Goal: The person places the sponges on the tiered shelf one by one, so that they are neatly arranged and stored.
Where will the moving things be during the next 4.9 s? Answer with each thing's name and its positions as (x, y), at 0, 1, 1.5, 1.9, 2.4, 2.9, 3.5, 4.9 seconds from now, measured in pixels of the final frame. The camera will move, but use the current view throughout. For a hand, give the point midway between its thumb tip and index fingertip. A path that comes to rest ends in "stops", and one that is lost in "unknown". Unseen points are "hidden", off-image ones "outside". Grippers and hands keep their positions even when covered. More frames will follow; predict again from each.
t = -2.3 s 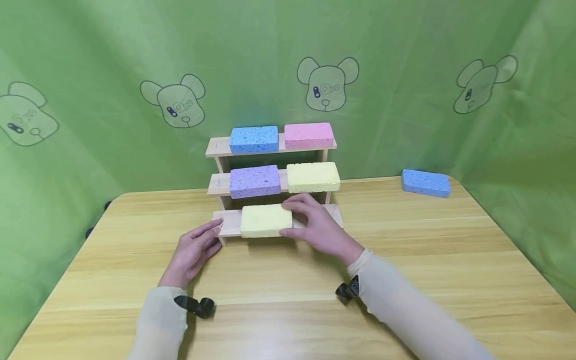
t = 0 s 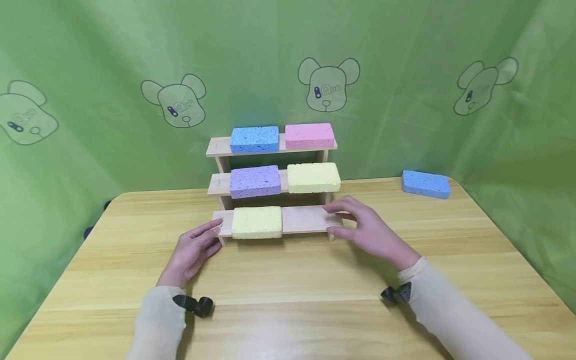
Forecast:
right hand: (339, 219) (391, 208) (416, 204) (433, 203) (445, 198) (451, 192) (450, 188) (452, 184)

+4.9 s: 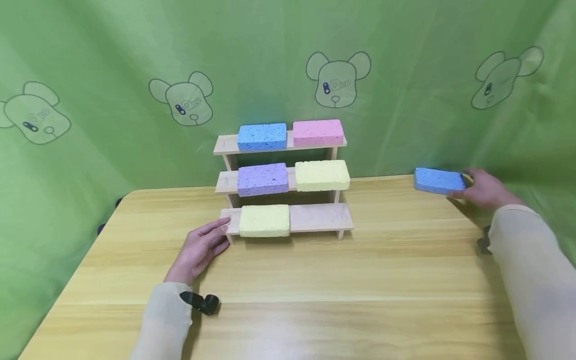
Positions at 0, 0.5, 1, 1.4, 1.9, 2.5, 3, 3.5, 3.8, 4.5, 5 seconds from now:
blue sponge: (440, 181) (439, 183) (434, 185) (436, 188) (441, 194) (445, 203) (435, 206) (427, 212) (422, 214) (413, 222) (416, 223)
right hand: (467, 182) (465, 185) (459, 187) (461, 189) (467, 194) (473, 203) (462, 206) (456, 211) (451, 213) (442, 220) (445, 222)

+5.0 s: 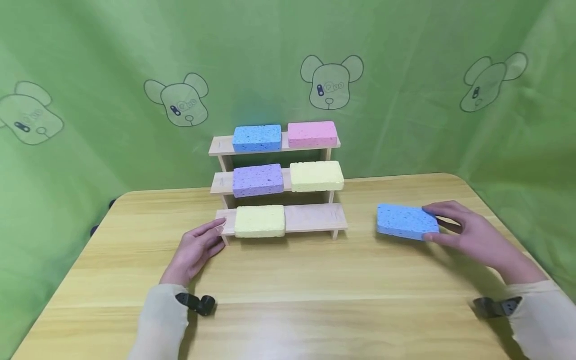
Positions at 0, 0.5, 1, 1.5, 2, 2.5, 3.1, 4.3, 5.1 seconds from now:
blue sponge: (408, 222) (399, 223) (393, 222) (381, 223) (366, 224) (358, 224) (345, 224) (321, 221) (318, 217)
right hand: (436, 221) (427, 222) (420, 220) (409, 222) (395, 222) (387, 224) (373, 222) (348, 219) (344, 214)

